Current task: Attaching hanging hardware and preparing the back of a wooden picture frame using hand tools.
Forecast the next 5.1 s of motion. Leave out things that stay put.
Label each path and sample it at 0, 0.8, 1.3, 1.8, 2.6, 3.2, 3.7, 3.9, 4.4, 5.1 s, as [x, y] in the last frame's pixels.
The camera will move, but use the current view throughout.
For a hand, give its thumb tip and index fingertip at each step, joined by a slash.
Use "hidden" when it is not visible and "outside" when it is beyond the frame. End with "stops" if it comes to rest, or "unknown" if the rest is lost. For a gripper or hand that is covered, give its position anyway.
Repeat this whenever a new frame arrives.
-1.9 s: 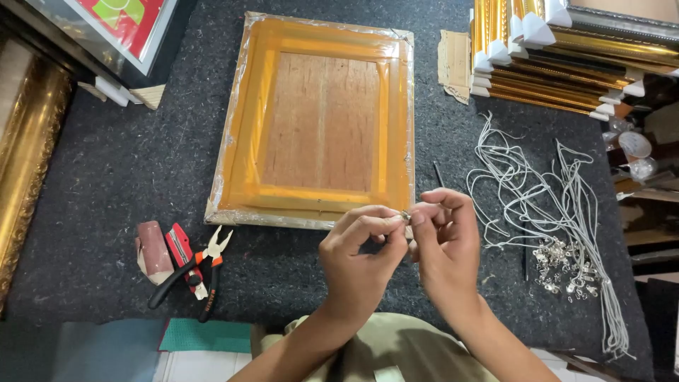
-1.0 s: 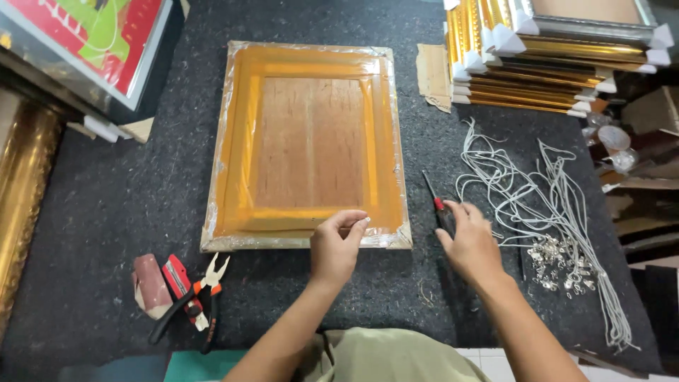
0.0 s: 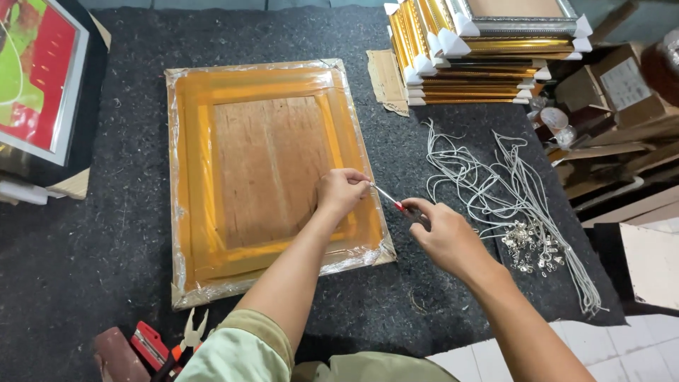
screwdriver with red collar: [400, 206] [397, 202] [391, 176] [389, 168] [386, 167] [388, 174] [390, 178] [387, 175] [397, 169] [402, 166]
right hand: [414, 228]/[400, 205] [415, 227]/[400, 208] [411, 177]/[401, 175] [409, 168]/[395, 169] [381, 151]/[391, 155] [390, 162]/[386, 170] [402, 168]/[393, 169] [387, 150]/[398, 162] [395, 161]/[396, 168] [398, 151]/[413, 146]

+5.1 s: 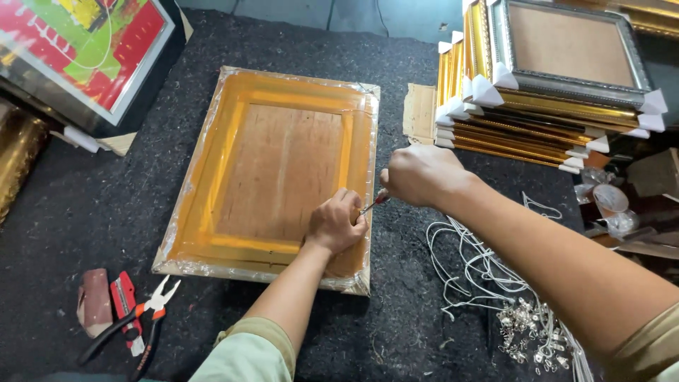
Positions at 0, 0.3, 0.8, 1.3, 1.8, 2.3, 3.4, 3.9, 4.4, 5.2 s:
screwdriver with red collar: [380, 198] [377, 197] [364, 200] [371, 198] [369, 203] [374, 202] [373, 201] [379, 202] [381, 202] [365, 201]
right hand: [386, 184]/[407, 183] [383, 183]/[405, 181] [389, 192]/[370, 190] [379, 190]/[403, 191] [375, 176]/[404, 210] [382, 182]/[401, 205] [380, 181]/[401, 194] [391, 180]/[410, 196] [399, 184]/[408, 200] [392, 190]/[372, 193]

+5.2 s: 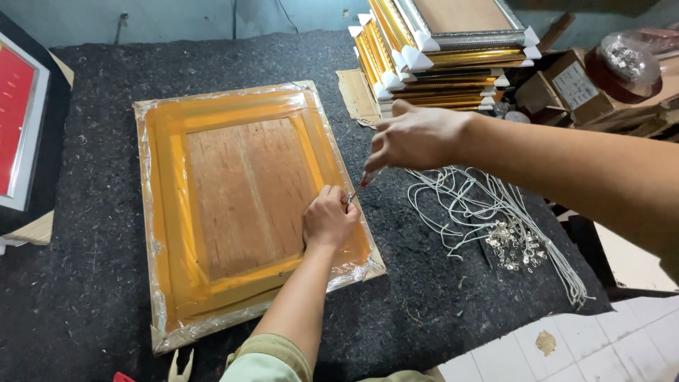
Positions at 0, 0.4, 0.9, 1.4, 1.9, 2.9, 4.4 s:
right hand: [387, 162]/[368, 173] [363, 158]/[377, 149] [372, 155]/[379, 164] [375, 160]/[376, 167] [370, 167]/[360, 175] [382, 178]/[373, 181] [387, 165]/[373, 156]

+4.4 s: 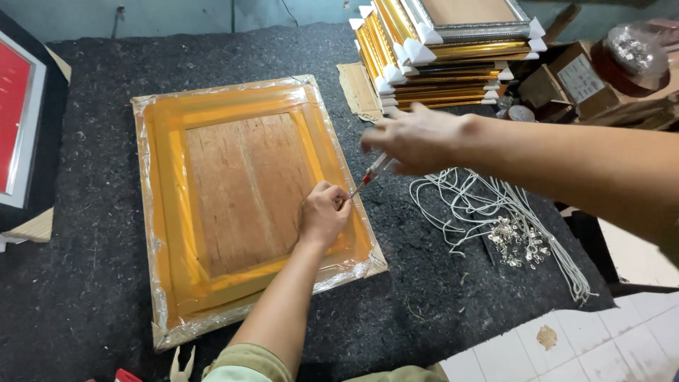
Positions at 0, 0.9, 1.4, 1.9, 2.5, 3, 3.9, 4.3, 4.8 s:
right hand: [390, 163]/[376, 153] [373, 162]/[389, 170] [369, 174]/[376, 175] [378, 178]/[376, 179] [383, 183]/[369, 184] [398, 152]/[381, 158] [406, 165]/[385, 168] [379, 171]/[372, 175] [408, 172]/[389, 181]

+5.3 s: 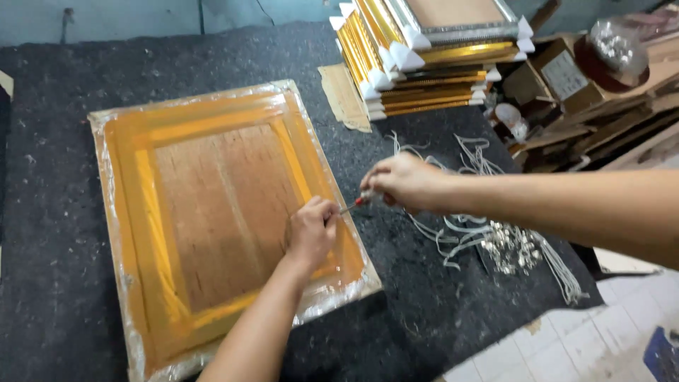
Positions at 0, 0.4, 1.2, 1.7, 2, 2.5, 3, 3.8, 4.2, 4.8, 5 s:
left hand: [336, 218]/[337, 217] [334, 227]/[334, 222] [335, 217]/[334, 217] [339, 217]/[334, 217] [335, 217]/[334, 217] [340, 220]/[335, 218] [337, 217]/[335, 217] [336, 218]/[336, 215] [338, 217]/[337, 216] [338, 220]/[340, 207] [337, 218]/[340, 204]
right hand: [373, 186]/[365, 192] [397, 187]/[371, 194] [361, 191]/[362, 193] [390, 175]/[370, 185] [363, 194]/[360, 198] [408, 201]/[390, 183] [371, 191]/[370, 197] [382, 196]/[366, 200] [369, 202]/[370, 193] [388, 196]/[373, 207] [373, 196]/[363, 202]

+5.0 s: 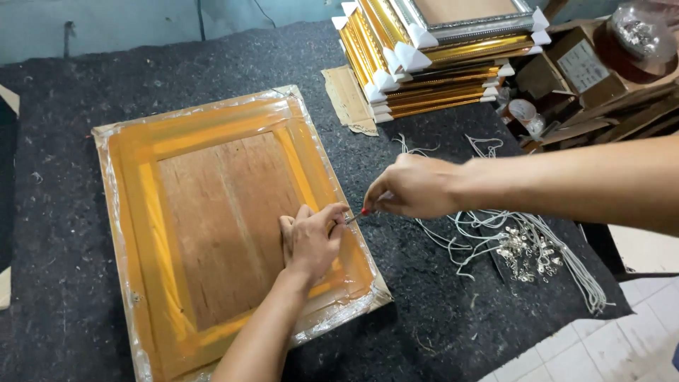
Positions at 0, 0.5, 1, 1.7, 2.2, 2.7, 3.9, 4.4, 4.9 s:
screwdriver with red collar: [365, 211] [369, 211] [367, 215] [364, 216] [363, 208] [364, 218] [367, 216] [381, 262] [419, 246]
left hand: [342, 227]/[345, 213] [341, 232]/[344, 205] [342, 229]/[339, 212] [342, 231]/[340, 214] [340, 228]/[335, 212] [341, 232]/[335, 215] [340, 229]/[331, 214] [339, 232]/[336, 212] [360, 332]/[350, 295]
right hand: [379, 207]/[368, 213] [386, 211]/[375, 185] [389, 221]/[374, 222] [392, 203]/[379, 212] [376, 188]/[374, 197] [390, 207]/[381, 216] [371, 208]/[364, 214] [385, 284]/[383, 280] [441, 313]/[436, 289]

